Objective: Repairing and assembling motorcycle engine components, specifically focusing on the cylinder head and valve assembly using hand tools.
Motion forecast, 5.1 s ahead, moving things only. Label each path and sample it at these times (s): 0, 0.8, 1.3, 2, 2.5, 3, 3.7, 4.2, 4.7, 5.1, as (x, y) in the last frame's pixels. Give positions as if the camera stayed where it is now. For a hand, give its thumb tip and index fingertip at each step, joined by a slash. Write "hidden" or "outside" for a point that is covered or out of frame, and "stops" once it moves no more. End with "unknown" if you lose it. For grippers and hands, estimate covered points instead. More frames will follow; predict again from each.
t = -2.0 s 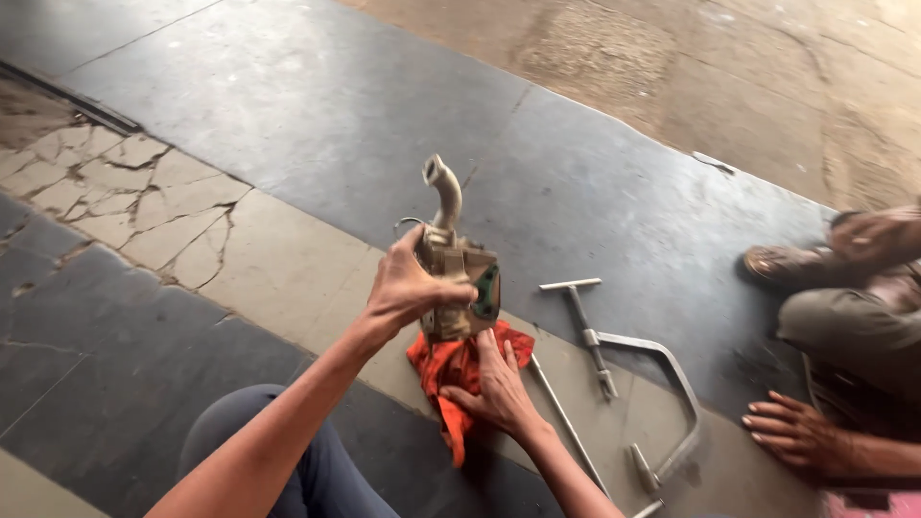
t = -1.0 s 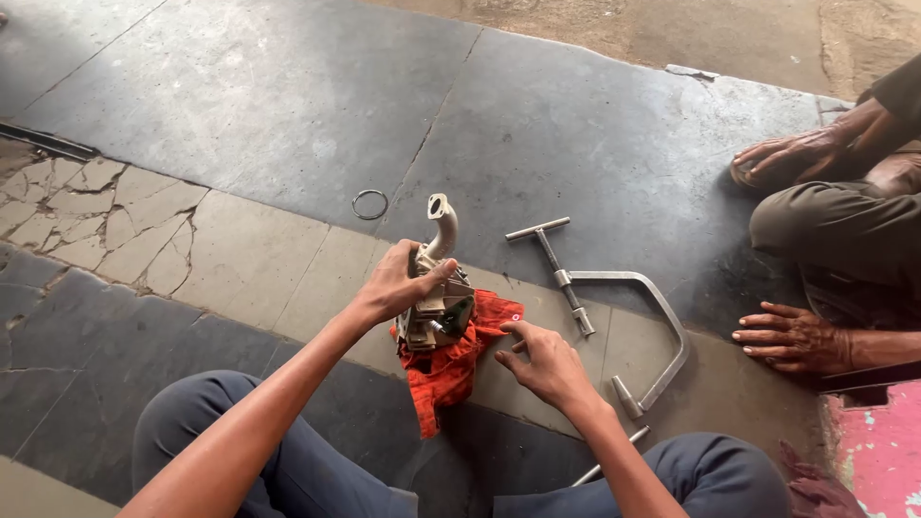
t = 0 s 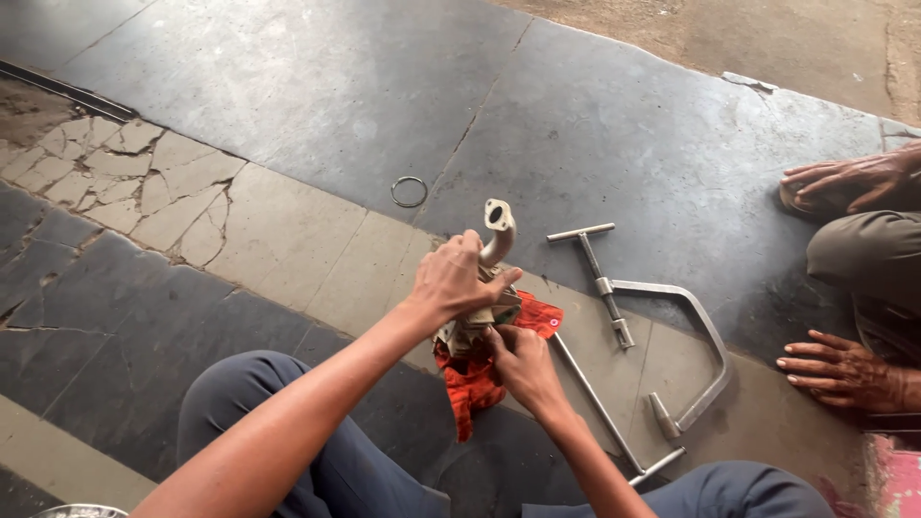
finned metal cylinder head with curved pipe: (476, 309) (473, 320) (494, 340) (486, 337) (485, 336) (470, 335) (475, 312) (477, 310) (470, 305) (471, 304)
orange rag: (476, 374) (475, 380) (482, 396) (489, 392) (491, 394) (480, 391) (488, 377) (491, 374) (490, 367) (482, 371)
left hand: (517, 275)/(475, 258) (519, 288)/(477, 266) (517, 322)/(494, 294) (515, 325)/(477, 281) (509, 326)/(480, 293) (484, 357)/(479, 292) (468, 324)/(475, 269) (473, 303)/(472, 265) (471, 299)/(472, 261) (472, 296)/(469, 258)
right hand: (488, 329)/(490, 332) (500, 354)/(492, 356) (527, 370)/(519, 376) (506, 368)/(497, 385) (509, 368)/(503, 380) (494, 368)/(495, 383) (548, 346)/(548, 336) (525, 358)/(525, 352) (521, 343)/(514, 343) (506, 338)/(509, 322)

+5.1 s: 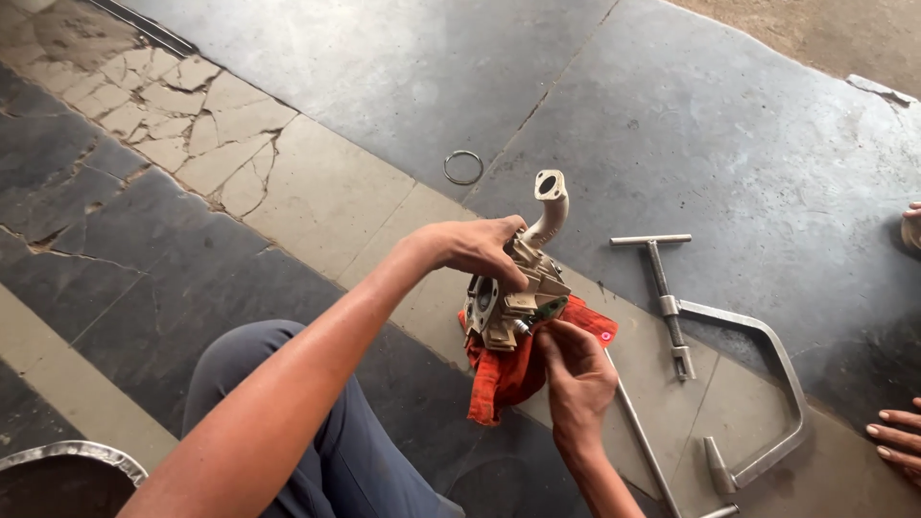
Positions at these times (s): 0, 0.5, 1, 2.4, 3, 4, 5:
finned metal cylinder head with curved pipe: (515, 295) (510, 282) stops
orange rag: (515, 366) (507, 357) (506, 363) (504, 346) (498, 352) (518, 336) (523, 343)
left hand: (518, 287)/(520, 244) (536, 288)/(511, 231) (531, 284)/(511, 235) (545, 283)/(506, 230) (543, 288)/(506, 229) (547, 286)/(509, 220) (541, 283)/(503, 220)
right hand: (547, 336)/(553, 320) (520, 331)/(540, 331) (520, 325)/(549, 349) (518, 309)/(556, 337) (513, 315)/(551, 340) (556, 287)/(582, 307) (571, 315)/(558, 309)

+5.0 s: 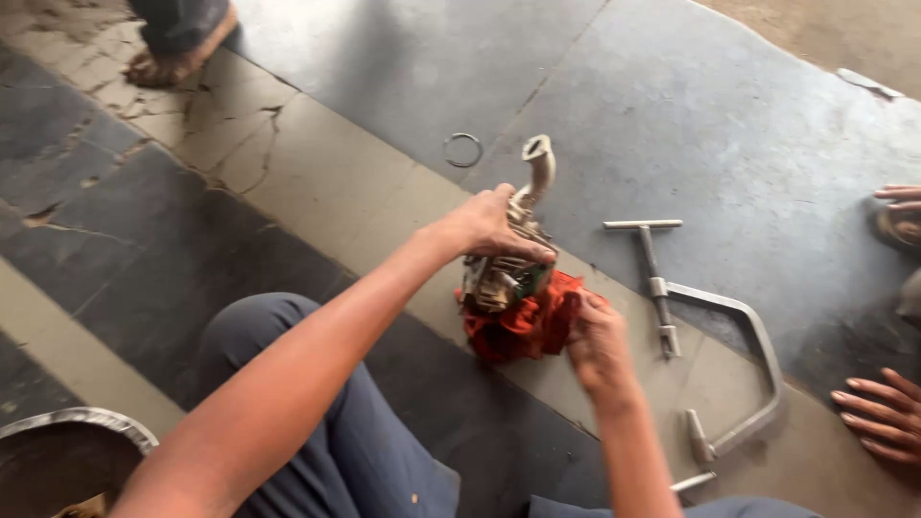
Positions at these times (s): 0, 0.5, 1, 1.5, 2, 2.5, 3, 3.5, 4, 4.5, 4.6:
finned metal cylinder head with curved pipe: (508, 262) (504, 264) (507, 264) (517, 263) (511, 261) (507, 251) (511, 254) (518, 295) (514, 302) (509, 320) (517, 323)
orange rag: (525, 324) (522, 320) (519, 330) (527, 334) (528, 340) (529, 333) (531, 337) (512, 389) stops
left hand: (545, 263)/(507, 203) (543, 270)/(513, 205) (544, 259)/(509, 201) (554, 205)/(520, 214) (549, 211)/(513, 209) (533, 200)/(506, 192) (538, 212)/(511, 202) (565, 278)/(518, 240) (549, 302)/(525, 270) (522, 297)/(509, 267) (480, 281)/(477, 245)
right hand: (573, 297)/(560, 291) (562, 280)/(561, 271) (535, 309)/(537, 311) (544, 327)/(546, 319) (623, 340)/(604, 322) (603, 297)/(609, 295) (593, 302)/(598, 298) (537, 326)/(577, 248) (508, 325)/(548, 272) (547, 306)/(565, 266) (549, 303)/(562, 276)

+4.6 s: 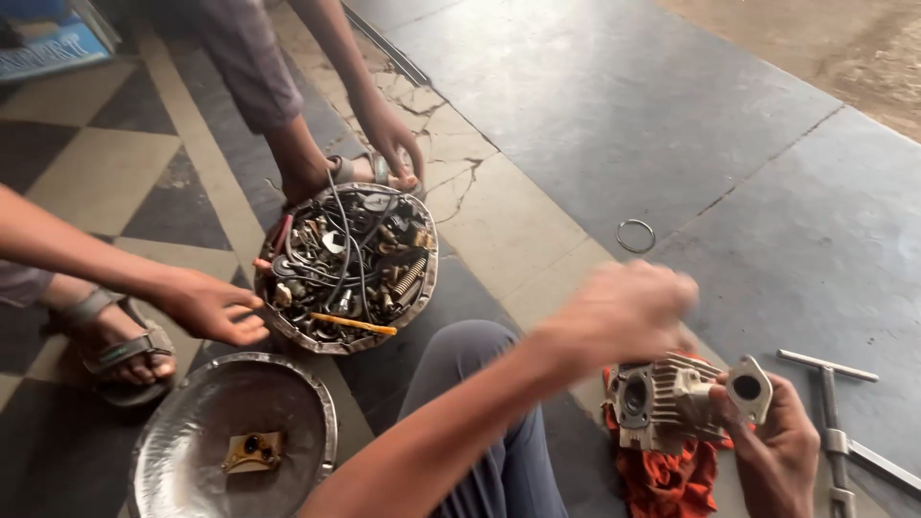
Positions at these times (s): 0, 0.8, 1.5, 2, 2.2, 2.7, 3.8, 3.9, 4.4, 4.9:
finned metal cylinder head with curved pipe: (671, 401) (650, 391) (649, 393) (647, 392) (646, 391) (643, 396) (638, 396) (639, 395) (642, 397) (632, 398)
red rectangular plastic piece: hidden hidden (281, 260) (317, 286) (317, 286) (317, 294) (310, 346) stops
tangle of black cables: (345, 248) (345, 248) (345, 248) (345, 248) (345, 248) (345, 248) (345, 248) (345, 248) (331, 275) (304, 284)
left hand: (667, 352)/(668, 317) (305, 252)/(296, 228) (318, 322)/(318, 290) (309, 268)/(310, 272) (231, 236)/(238, 224) (286, 264)/(285, 245) (343, 260)/(337, 257) (341, 223)/(328, 205) (338, 270)/(330, 258) (292, 290)/(291, 278)
right hand: (717, 393)/(732, 369) (690, 390)/(701, 364) (682, 390)/(695, 368) (680, 397)/(697, 354) (682, 400)/(701, 353) (680, 404)/(695, 359) (681, 405)/(694, 362) stops

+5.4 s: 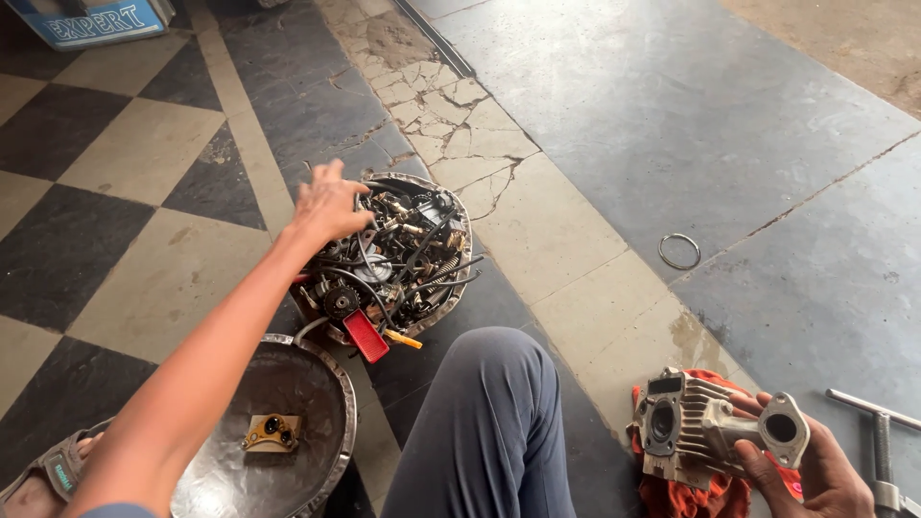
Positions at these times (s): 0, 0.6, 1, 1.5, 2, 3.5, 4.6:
thin metal pin: hidden (317, 171) (314, 171) (820, 348) (859, 410) (894, 417) hidden
left hand: (365, 210)/(362, 189) (375, 220)/(368, 210) (374, 206)/(368, 198) (837, 377)/(830, 353) (866, 409)/(845, 396) (871, 457)/(869, 428) (869, 439)/(896, 431)
right hand: (748, 446)/(767, 407) (747, 453)/(765, 406) (739, 461)/(783, 401) (878, 458)/(839, 396) (874, 422)/(869, 417) (900, 443)/(869, 436) (892, 452)/(868, 429)

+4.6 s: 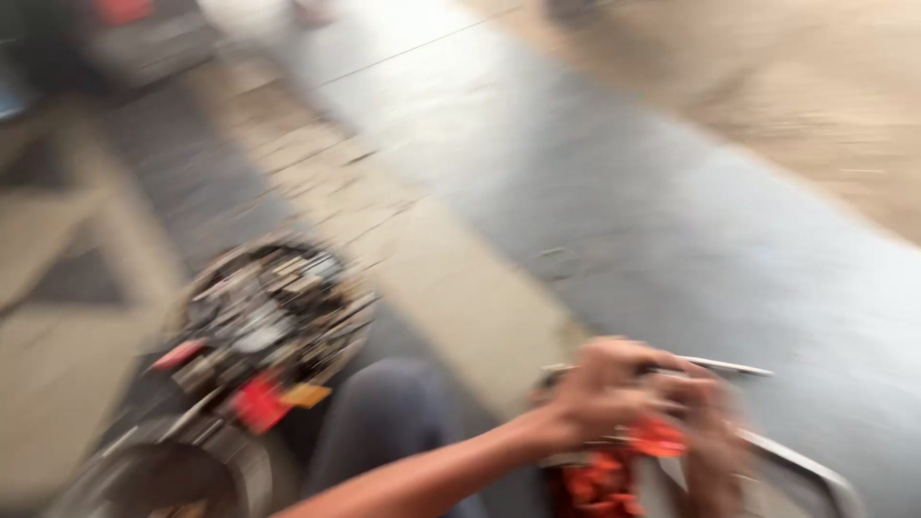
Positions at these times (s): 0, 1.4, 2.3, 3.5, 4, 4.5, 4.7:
tangle of black cables: (281, 324) (244, 312) (217, 297) (229, 285) stops
left hand: (665, 380)/(684, 369) (333, 331)/(329, 282) (281, 342)/(281, 297) (255, 374)/(252, 332) (245, 335)/(250, 316) (213, 387)/(194, 380) (213, 382)/(198, 384)
right hand: (702, 388)/(687, 375) (647, 397)/(634, 371) (650, 403)/(648, 372) (661, 408)/(657, 373) (649, 408)/(643, 370) stops

